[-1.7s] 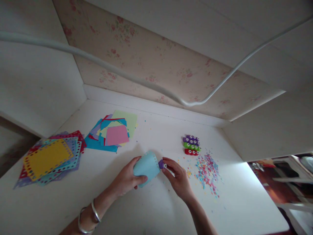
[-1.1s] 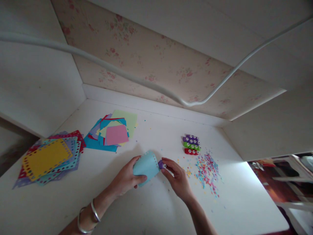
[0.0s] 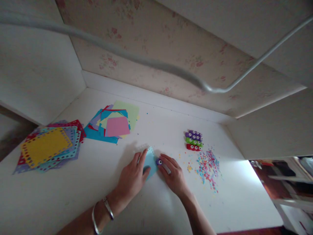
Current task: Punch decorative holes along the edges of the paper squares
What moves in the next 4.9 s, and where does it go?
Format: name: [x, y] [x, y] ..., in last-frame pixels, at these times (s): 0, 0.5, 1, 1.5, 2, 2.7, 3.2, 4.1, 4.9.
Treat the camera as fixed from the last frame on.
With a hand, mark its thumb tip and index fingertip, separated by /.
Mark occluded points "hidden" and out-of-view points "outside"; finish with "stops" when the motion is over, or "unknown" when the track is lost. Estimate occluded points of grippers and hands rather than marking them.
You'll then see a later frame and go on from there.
purple craft punch: [160, 163] [159, 161] [159, 160] [159, 159] [160, 160] [182, 161] [193, 137] [192, 129] hidden
left hand: [147, 166]/[146, 150] [151, 170]/[152, 163] [151, 169]/[152, 161] [151, 169]/[153, 162] [152, 171]/[153, 163] [150, 172]/[154, 165] [146, 167]/[151, 161] [144, 164]/[150, 158] [124, 155]/[122, 154]
right hand: [161, 167]/[158, 158] [163, 169]/[158, 161] [163, 169]/[158, 162] [163, 169]/[158, 162] [161, 166]/[157, 162] [184, 163]/[184, 158] [197, 139]/[198, 135] [195, 131]/[189, 127] unknown

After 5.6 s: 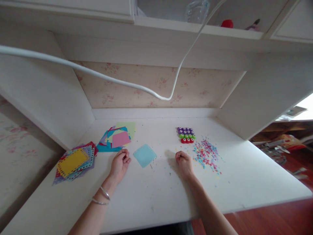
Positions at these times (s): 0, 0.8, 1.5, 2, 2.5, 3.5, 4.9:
light blue paper square: [145, 155] [145, 155] [145, 155] [146, 155] [133, 152] [136, 154] [137, 155]
left hand: [128, 154]/[127, 153] [132, 154]/[132, 152] [134, 154]/[134, 152] [142, 158]/[139, 149] [130, 157]/[130, 146] [134, 158]/[135, 151] [136, 159]/[137, 154]
right hand: [178, 159]/[176, 160] [179, 159]/[178, 160] [177, 159]/[175, 160] [181, 157]/[179, 158] [147, 158]/[144, 151] [217, 147]/[213, 145] [220, 157]/[219, 154]

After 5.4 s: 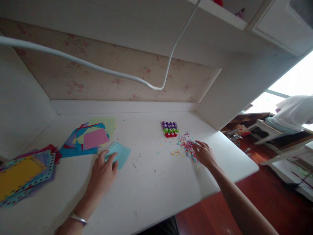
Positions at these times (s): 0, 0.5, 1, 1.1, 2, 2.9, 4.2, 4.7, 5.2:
light blue paper square: [118, 155] [118, 155] [119, 154] [119, 155] [119, 155] [119, 155] [129, 158] [134, 156] [134, 156]
red craft punch: [175, 134] [175, 134] [175, 134] [175, 134] [157, 127] [143, 122] stops
cluster of purple, green and red craft punches: [170, 129] [170, 129] [170, 129] [170, 129] [152, 122] [139, 117] stops
left hand: [115, 161]/[116, 154] [114, 161]/[115, 155] [133, 157]/[133, 151] [153, 150]/[149, 140] [154, 128]/[149, 116] [125, 130]/[125, 124] [123, 160]/[127, 158] stops

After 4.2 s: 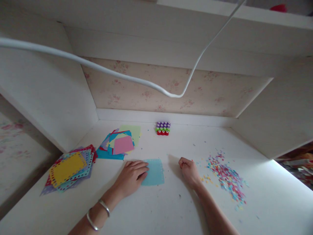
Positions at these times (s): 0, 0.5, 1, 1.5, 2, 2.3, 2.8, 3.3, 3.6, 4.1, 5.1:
red craft punch: [167, 134] [167, 134] [167, 134] [167, 134] [167, 134] [167, 134] [167, 134] [167, 134] [167, 134] [167, 134] [169, 165]
left hand: [146, 173]/[150, 171] [146, 173]/[151, 170] [146, 172]/[151, 171] [146, 172]/[151, 171] [146, 173]/[151, 170] [146, 173]/[151, 170] [146, 173]/[151, 170] [146, 173]/[151, 170] [146, 173]/[150, 170] [147, 181]/[150, 170] [142, 178]/[143, 160]
right hand: [183, 167]/[182, 168] [183, 167]/[182, 169] [183, 167]/[182, 169] [182, 167]/[181, 168] [182, 167]/[181, 169] [183, 168]/[181, 169] [182, 168]/[181, 169] [183, 168]/[181, 170] [182, 168]/[181, 169] [171, 145]/[167, 138] [169, 162]/[167, 160]

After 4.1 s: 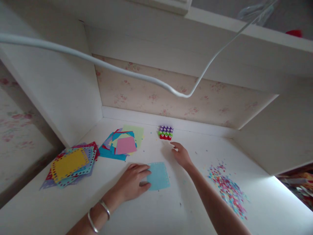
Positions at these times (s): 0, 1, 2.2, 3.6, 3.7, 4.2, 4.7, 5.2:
light blue paper square: [157, 176] [149, 177] stops
red craft punch: [169, 138] [170, 170] [166, 169] stops
left hand: [149, 184]/[152, 173] [143, 180]/[145, 162] [149, 174]/[149, 171] [150, 175]/[153, 170] [151, 175]/[152, 171] [150, 174]/[152, 170] [150, 176]/[152, 175] [150, 175]/[152, 176]
right hand: [174, 150]/[170, 143] [171, 167]/[169, 164] [170, 170]/[166, 169] [168, 171]/[166, 169] stops

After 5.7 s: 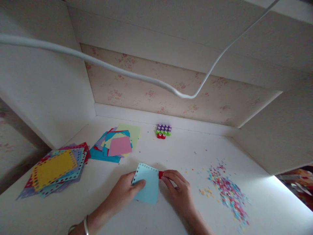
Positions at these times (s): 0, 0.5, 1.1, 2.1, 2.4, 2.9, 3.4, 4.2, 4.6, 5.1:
light blue paper square: [146, 183] [147, 189] [148, 184] [148, 184] [148, 184] [147, 184] [148, 184] [148, 185] [151, 194] [150, 192]
left hand: [146, 181]/[146, 182] [147, 186]/[149, 185] [146, 182]/[146, 184] [146, 182]/[147, 183] [145, 182]/[147, 182] [146, 181]/[147, 182] [147, 181]/[148, 180] [148, 184]/[148, 178] [150, 193]/[149, 173] [153, 203]/[154, 189]

